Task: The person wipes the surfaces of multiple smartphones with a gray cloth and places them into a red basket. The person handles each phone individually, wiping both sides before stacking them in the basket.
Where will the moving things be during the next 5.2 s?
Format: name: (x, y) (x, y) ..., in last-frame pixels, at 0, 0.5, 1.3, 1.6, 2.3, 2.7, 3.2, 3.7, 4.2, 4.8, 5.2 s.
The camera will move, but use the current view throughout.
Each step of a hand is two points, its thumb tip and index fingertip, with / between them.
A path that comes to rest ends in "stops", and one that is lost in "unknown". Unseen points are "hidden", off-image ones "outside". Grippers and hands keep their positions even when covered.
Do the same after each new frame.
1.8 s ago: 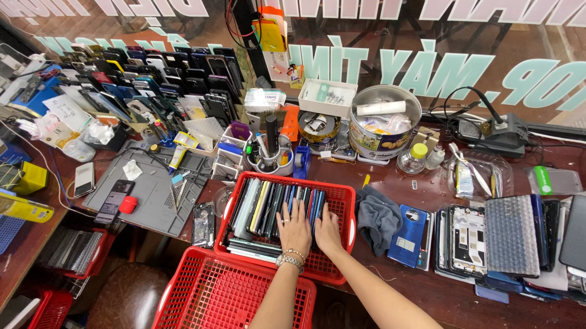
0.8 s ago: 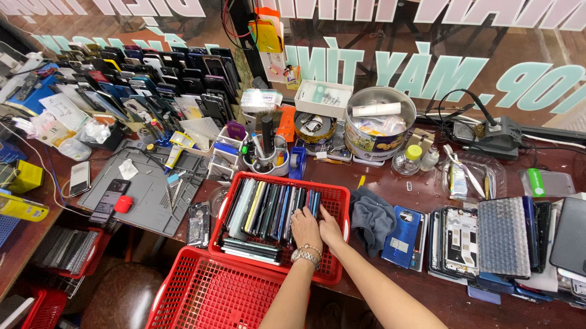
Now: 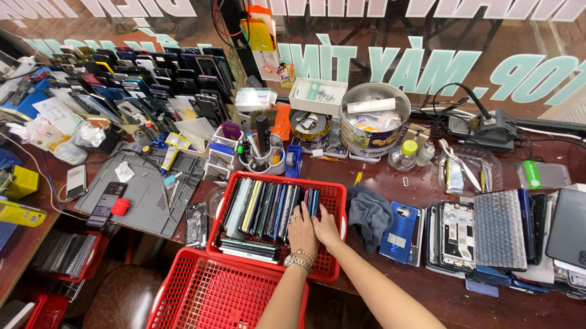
gray cloth: (369, 214) (369, 214) (369, 214) (360, 197) (445, 193) (407, 190) (421, 200) (406, 210) (377, 211) (388, 222) (388, 222)
blue phone back cover: (400, 232) (400, 232) (400, 232) (400, 232) (400, 229) (398, 220) (396, 205) (368, 199) (336, 193) (327, 195) (318, 215)
left hand: (310, 225)/(301, 200) (310, 225)/(302, 204) (316, 218)/(301, 196) (351, 203)/(345, 183) (397, 236)/(376, 223) (396, 210)/(396, 198) (383, 214)/(380, 191) (363, 200)/(373, 200) (330, 192)/(333, 185) (320, 195)/(316, 182) (315, 217)/(312, 210)
right hand: (314, 217)/(322, 204) (314, 220)/(320, 204) (323, 211)/(326, 200) (355, 216)/(366, 189) (471, 187)/(476, 187) (396, 212)/(404, 195) (437, 189)/(431, 187) (412, 200)/(415, 194) (381, 208)/(390, 197) (338, 198)/(329, 191) (321, 227)/(319, 218)

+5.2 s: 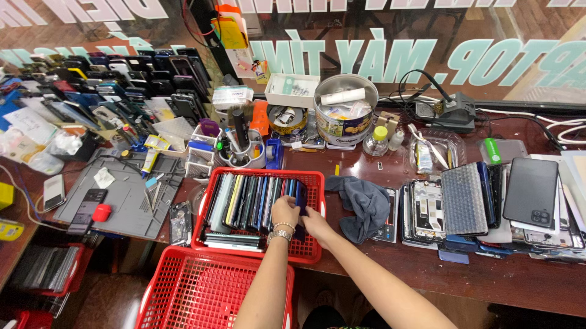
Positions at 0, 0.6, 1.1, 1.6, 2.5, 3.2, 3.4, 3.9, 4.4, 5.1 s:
gray cloth: (363, 206) (363, 206) (368, 208) (388, 171) (412, 162) (378, 160) (393, 173) (353, 185) stops
black phone frame with red markings: (389, 217) (389, 217) (389, 217) (389, 217) (390, 201) (377, 195) (373, 199) (331, 193) (296, 187) (243, 213)
left hand: (297, 207)/(294, 201) (296, 208)/(293, 205) (328, 189)/(324, 190) (363, 186)/(357, 195) (394, 222)/(374, 191) (359, 167)/(378, 176) (364, 186)/(376, 192) (317, 184)/(329, 183) (277, 186)/(269, 186) (254, 223)/(232, 217)
right hand: (303, 217)/(302, 209) (296, 213)/(304, 203) (337, 190)/(341, 180) (405, 174)/(413, 163) (427, 171)/(434, 167) (384, 176)/(382, 161) (400, 160)/(402, 149) (355, 184)/(370, 166) (316, 200)/(309, 186) (266, 215)/(260, 213)

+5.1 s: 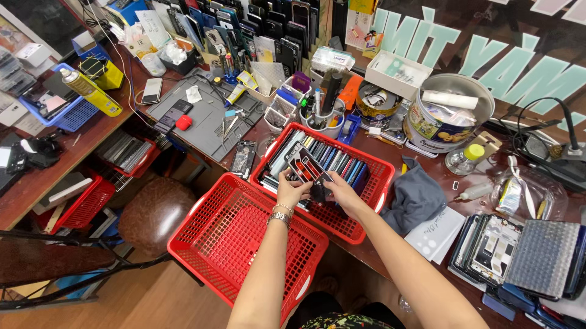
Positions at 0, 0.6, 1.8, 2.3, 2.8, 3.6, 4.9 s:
black phone frame with red markings: (308, 170) (302, 170) (294, 192) (295, 192) (294, 193) (279, 186) (279, 186)
left hand: (311, 184)/(292, 170) (290, 190)/(294, 183) (284, 191)/(284, 186) (285, 191)/(287, 187) (276, 187)/(273, 169) (319, 175)/(315, 161) (434, 249)/(423, 213)
right hand: (326, 181)/(320, 177) (312, 183)/(315, 176) (314, 200)/(309, 188) (311, 199)/(306, 187) (313, 196)/(302, 182) (344, 171)/(341, 167) (448, 228)/(441, 230)

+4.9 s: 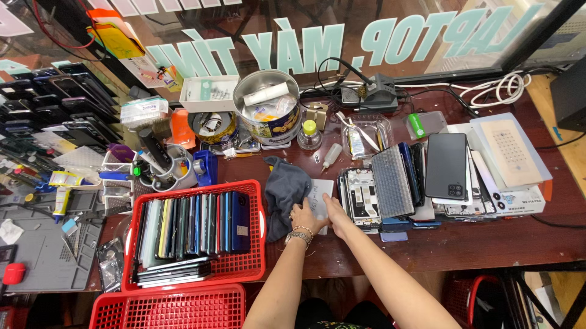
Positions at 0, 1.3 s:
pale gray back covers with handwriting: (320, 201) (292, 197)
left hand: (328, 223)/(304, 198) (285, 208)/(287, 200)
right hand: (327, 197)/(327, 200) (321, 210)/(333, 201)

